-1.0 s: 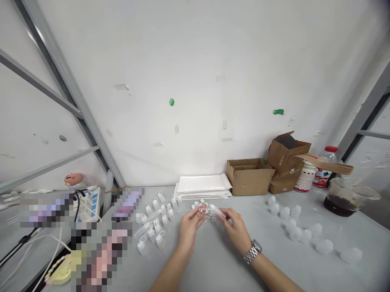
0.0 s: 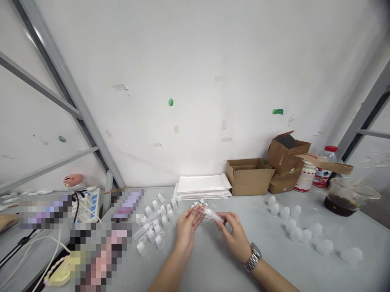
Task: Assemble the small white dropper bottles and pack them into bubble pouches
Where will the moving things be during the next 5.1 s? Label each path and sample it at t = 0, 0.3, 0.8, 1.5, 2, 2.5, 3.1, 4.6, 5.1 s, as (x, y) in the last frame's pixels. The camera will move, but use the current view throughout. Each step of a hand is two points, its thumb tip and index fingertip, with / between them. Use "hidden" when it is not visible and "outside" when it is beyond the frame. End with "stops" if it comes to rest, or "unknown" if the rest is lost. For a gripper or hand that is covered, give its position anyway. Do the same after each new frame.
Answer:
small translucent dropper bottle: (213, 215) (211, 219) (213, 217) (212, 220) (212, 220) (211, 221) (210, 221) (196, 204) (161, 243)
left hand: (196, 208)/(198, 206) (196, 207)/(199, 207) (197, 208)/(200, 208) (200, 208)/(202, 210) (199, 208)/(203, 211) (201, 210)/(203, 211) (199, 209)/(201, 209) (216, 238)/(218, 252) (217, 236)/(220, 251)
right hand: (216, 220)/(215, 216) (214, 225)/(212, 221) (215, 224)/(212, 220) (214, 223)/(212, 224) (214, 224)/(212, 226) (212, 225)/(211, 226) (213, 225)/(211, 225) (196, 205)/(197, 207) (167, 226)/(172, 229)

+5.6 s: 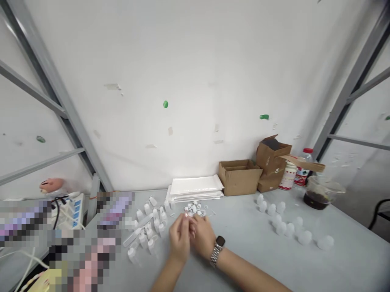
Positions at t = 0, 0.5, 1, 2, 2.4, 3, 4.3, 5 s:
small translucent dropper bottle: (260, 200) hidden hidden (205, 212) (204, 218) stops
left hand: (188, 214)/(194, 225) (190, 210)/(192, 224) (200, 221)/(202, 214) (195, 208)/(196, 206) (198, 211)/(200, 209) (199, 210)/(203, 208) (199, 214)/(206, 208) (199, 213)/(205, 208)
right hand: (188, 224)/(185, 226) (259, 190)/(258, 193) (257, 191)/(253, 194) (205, 216)/(202, 214) (201, 221)/(201, 222) (201, 223)/(198, 227) (204, 223)/(203, 221) (202, 220)/(202, 224)

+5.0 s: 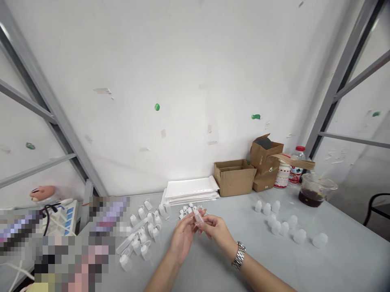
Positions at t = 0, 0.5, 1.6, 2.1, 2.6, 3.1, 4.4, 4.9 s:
small translucent dropper bottle: (199, 218) (197, 220) (196, 220) (198, 222) (195, 223) (196, 221) (208, 207) (204, 211)
left hand: (193, 216)/(200, 210) (193, 216)/(200, 214) (192, 213)/(197, 209) (193, 217)/(199, 207) (191, 217)/(198, 211) (191, 216)/(200, 210) (184, 222)/(183, 218) (180, 217)/(182, 218)
right hand: (197, 222)/(197, 227) (198, 224)/(199, 233) (196, 224)/(191, 229) (196, 226)/(196, 225) (192, 230)/(194, 228) (194, 226)/(196, 229) (207, 210)/(206, 213) (203, 214)/(201, 216)

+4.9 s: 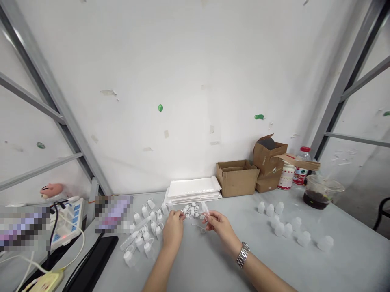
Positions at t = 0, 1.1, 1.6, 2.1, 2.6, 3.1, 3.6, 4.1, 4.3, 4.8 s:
small translucent dropper bottle: (206, 210) (200, 219) (200, 221) (201, 219) (201, 217) (200, 218) (200, 217) (198, 221) (197, 225) (198, 217)
small white bottle cap: hidden (193, 212) (196, 215) (197, 216) (197, 214) (195, 214) (196, 213) (193, 221) (190, 224) (193, 214)
left hand: (182, 216)/(185, 217) (192, 212)/(192, 206) (195, 212)/(196, 212) (197, 214)/(197, 212) (196, 213)/(196, 211) (193, 212)/(194, 210) (194, 212)/(194, 211) (195, 214)/(196, 216) (193, 212)/(193, 215) (183, 206)/(184, 198)
right hand: (205, 213)/(203, 216) (198, 226)/(202, 225) (200, 228)/(202, 227) (200, 219)/(201, 231) (205, 214)/(204, 225) (204, 214)/(203, 228) (203, 217)/(204, 226) (203, 225)/(202, 225) (203, 228)/(201, 226) (203, 216)/(205, 224)

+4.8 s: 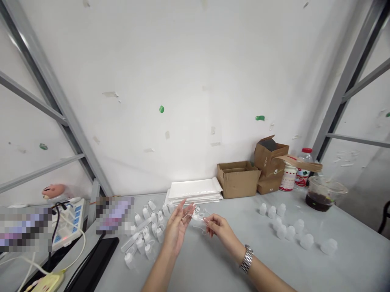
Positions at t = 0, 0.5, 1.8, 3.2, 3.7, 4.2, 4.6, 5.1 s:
small translucent dropper bottle: (199, 219) (203, 215) (200, 216) (210, 202) (171, 218) (169, 220) stops
small translucent dropper bottle: (263, 209) (263, 209) (263, 209) (263, 209) (263, 209) (263, 209) (263, 209) (241, 212)
small white bottle cap: (194, 216) (199, 213) (196, 215) (206, 200) (170, 215) stops
left hand: (184, 207)/(185, 199) (187, 210)/(190, 205) (189, 211)/(192, 209) (199, 221)/(199, 205) (199, 232)/(206, 214) (201, 231)/(209, 221) (201, 227)/(199, 219) (204, 228)/(195, 215)
right hand: (204, 217)/(207, 226) (207, 214)/(211, 222) (205, 217)/(206, 223) (207, 204)/(206, 202) (171, 217)/(169, 218) (168, 227)/(166, 217) (214, 208)/(209, 198) (265, 207)/(261, 208)

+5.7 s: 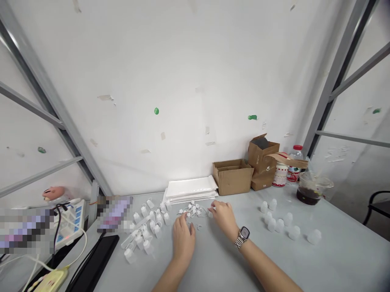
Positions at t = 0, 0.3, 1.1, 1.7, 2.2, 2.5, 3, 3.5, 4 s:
small translucent dropper bottle: (211, 211) (210, 212) (199, 222) (198, 223) (198, 219) stops
left hand: (190, 224)/(189, 214) (198, 226)/(198, 225) (194, 213)/(195, 213) (196, 214)/(195, 208) (197, 215)/(200, 211) stops
right hand: (213, 206)/(212, 208) (210, 213)/(207, 211) (197, 228)/(198, 229) (195, 230)/(197, 232) (197, 224)/(198, 226) (200, 223)/(202, 222) (200, 224)/(201, 223) (197, 223)/(199, 229) (198, 222)/(200, 230)

